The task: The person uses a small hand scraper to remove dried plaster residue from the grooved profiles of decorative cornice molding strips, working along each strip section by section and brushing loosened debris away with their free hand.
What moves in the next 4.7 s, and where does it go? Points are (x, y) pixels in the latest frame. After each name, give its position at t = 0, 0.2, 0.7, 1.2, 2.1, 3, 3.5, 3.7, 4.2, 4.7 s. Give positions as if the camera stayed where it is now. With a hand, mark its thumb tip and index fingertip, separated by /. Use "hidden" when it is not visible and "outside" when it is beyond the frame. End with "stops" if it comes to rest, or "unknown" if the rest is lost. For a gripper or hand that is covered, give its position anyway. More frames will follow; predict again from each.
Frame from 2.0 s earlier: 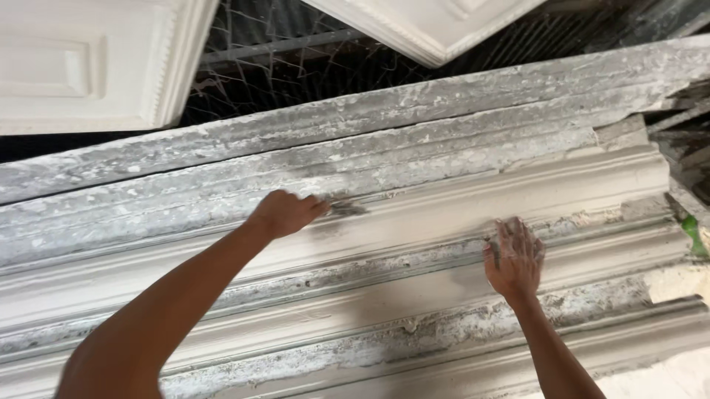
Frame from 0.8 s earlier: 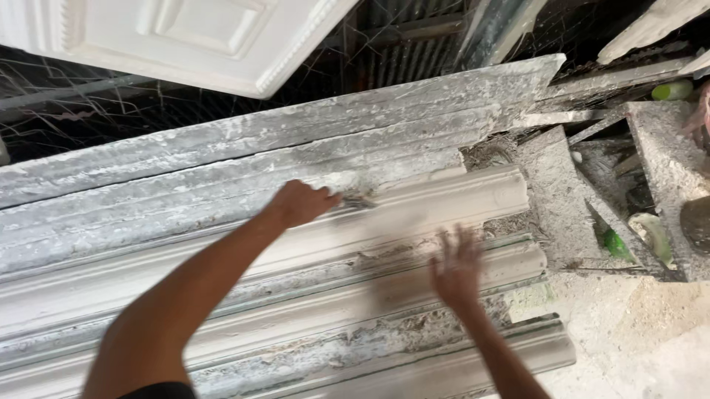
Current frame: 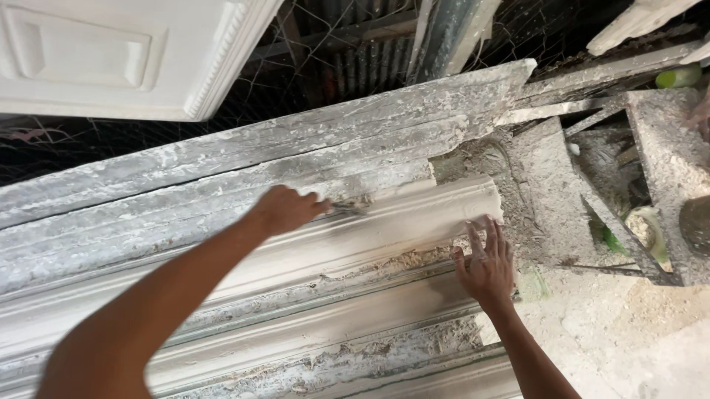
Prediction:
small metal hand scraper with purple handle: (338, 207) (400, 196) (435, 184) (460, 179) (416, 279) (506, 236) (500, 233) (503, 232) (499, 217) (497, 199)
left hand: (316, 213)/(328, 201) (372, 193)/(381, 188) (414, 184)/(419, 178) (444, 174)/(441, 169) (406, 297)/(419, 285) (420, 252)/(411, 226) (416, 255)/(405, 228) (417, 255)/(406, 229) stops
right hand: (458, 249)/(470, 221) (458, 249)/(470, 221) (457, 252)/(469, 222) (456, 252)/(470, 222) (415, 311)/(422, 282) (514, 246)/(506, 234) (511, 244)/(501, 233) (511, 244)/(502, 230) (510, 229)/(503, 216) (504, 206)/(497, 199)

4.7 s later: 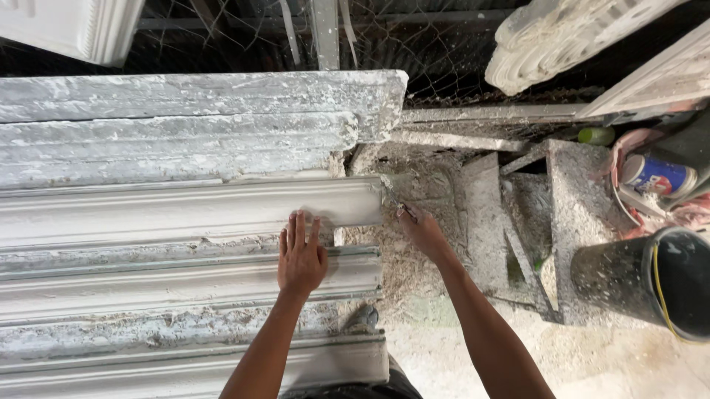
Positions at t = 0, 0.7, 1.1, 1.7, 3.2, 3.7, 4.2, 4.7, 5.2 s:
small metal hand scraper with purple handle: (402, 206) (400, 220) (404, 221) (62, 395) outside outside outside outside outside
left hand: (318, 244)/(315, 216) (320, 242)/(313, 214) (324, 238)/(321, 218) outside/(90, 389) outside outside outside outside outside
right hand: (404, 213)/(404, 207) (408, 221)/(403, 230) (406, 231)/(400, 231) outside/(124, 386) outside outside outside outside outside

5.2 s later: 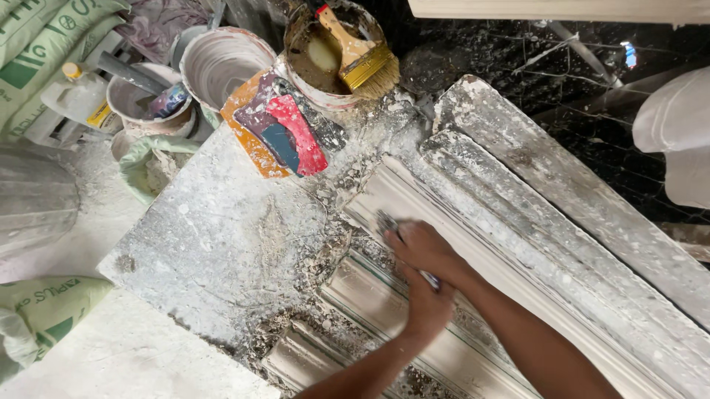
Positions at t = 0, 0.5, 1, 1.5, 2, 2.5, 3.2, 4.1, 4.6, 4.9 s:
small metal hand scraper with purple handle: (395, 233) (367, 215) (388, 253) (344, 213) (353, 210) (360, 212) (459, 289) (499, 324) (550, 357) (576, 380)
left hand: (447, 272)/(398, 246) (414, 256)/(376, 233) (398, 291)/(375, 246) (323, 219)/(341, 204) (324, 210)/(342, 217) (344, 221)/(357, 227) (443, 290)/(445, 295) (479, 329)/(484, 330) (535, 360)/(540, 361) (561, 386)/(562, 384)
right hand: (383, 230)/(401, 243) (358, 212)/(375, 225) (457, 298)/(437, 285) (538, 384)/(557, 384) (534, 386)/(545, 383) (532, 382)/(546, 379) (529, 380)/(548, 376) (522, 374)/(541, 375) outside outside

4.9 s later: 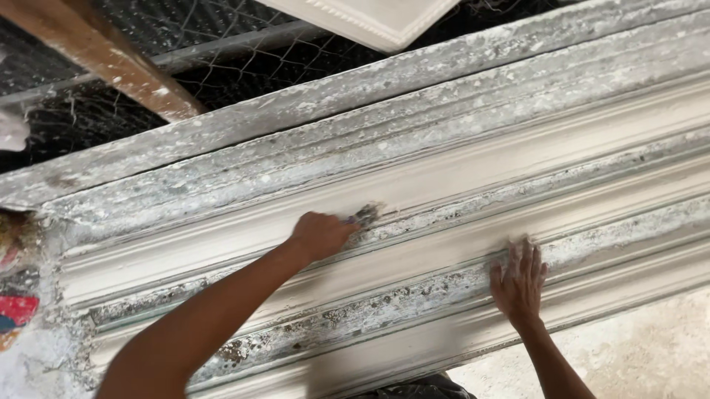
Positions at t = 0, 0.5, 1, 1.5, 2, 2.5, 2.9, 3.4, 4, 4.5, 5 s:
small metal hand scraper with purple handle: (357, 221) (436, 196) (499, 179) (511, 176) (563, 160) (587, 152) (643, 139) (699, 123) outside outside outside
left hand: (346, 237)/(358, 232) (423, 213)/(436, 210) (489, 192)/(492, 194) (501, 190)/(507, 187) (553, 172)/(552, 171) (583, 168)/(582, 164) (637, 154)/(637, 153) (685, 138)/(691, 138) outside outside outside
right hand: (494, 260)/(511, 235) (492, 265)/(504, 240) (577, 204)/(589, 184) (632, 165)/(642, 145) (634, 165)/(650, 143) outside outside outside outside outside outside

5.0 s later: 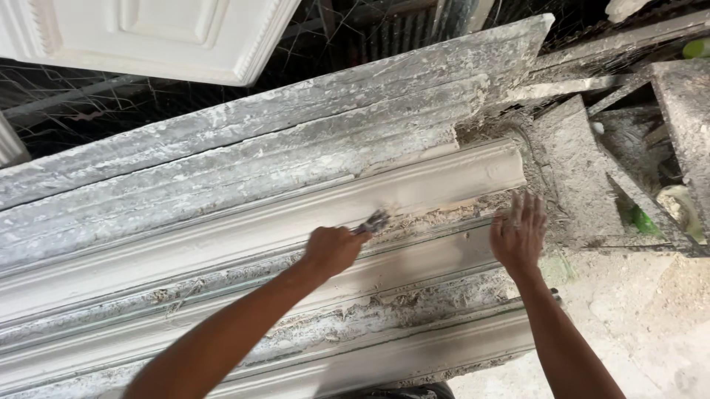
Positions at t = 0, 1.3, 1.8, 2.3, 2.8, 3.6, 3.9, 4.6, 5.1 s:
small metal hand scraper with purple handle: (367, 226) (428, 217) (505, 201) (473, 217) (237, 376) outside outside outside outside
left hand: (355, 242)/(370, 234) (427, 232)/(433, 230) (501, 216)/(495, 220) (464, 234)/(474, 228) (247, 394)/(240, 383) outside outside outside outside
right hand: (500, 209)/(521, 189) (512, 210)/(532, 191) (517, 211)/(543, 193) (516, 207)/(520, 200) (356, 243)/(353, 227) outside outside outside outside

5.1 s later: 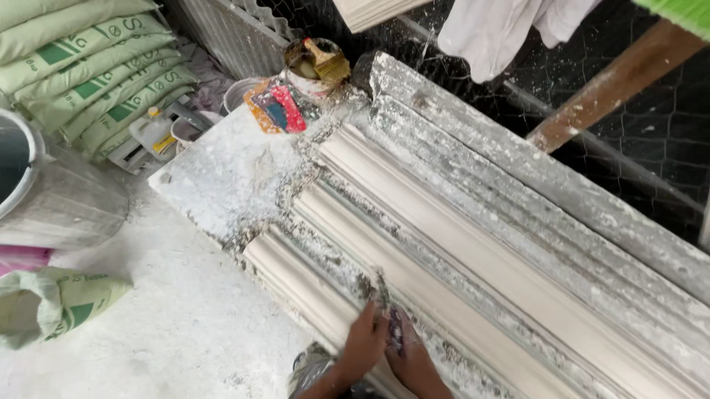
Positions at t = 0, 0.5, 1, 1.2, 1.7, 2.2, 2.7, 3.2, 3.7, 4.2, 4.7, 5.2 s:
small metal hand scraper with purple handle: (389, 314) (416, 199) (400, 169) (378, 153) (366, 155) (371, 166) (390, 171) (404, 179) (401, 180) (413, 188) (425, 195) (458, 220)
left hand: (386, 316)/(383, 305) (388, 205)/(401, 182) (385, 173)/(383, 173) (360, 156)/(359, 155) (350, 146)/(352, 128) (367, 169)/(364, 165) (364, 147)/(383, 156) (389, 160)/(397, 164) (392, 167)/(403, 171) (401, 174)/(414, 177) (411, 182)/(423, 185) (445, 210)/(448, 209)
right hand: (385, 338)/(398, 301) (418, 211)/(420, 197) (400, 176)/(400, 167) (377, 159)/(379, 153) (362, 158)/(369, 162) (421, 244)/(415, 240) (489, 332)/(508, 322) (489, 328)/(506, 316) (486, 330)/(506, 316) (486, 327)/(506, 316) (522, 350)/(547, 345) (516, 345)/(543, 340)

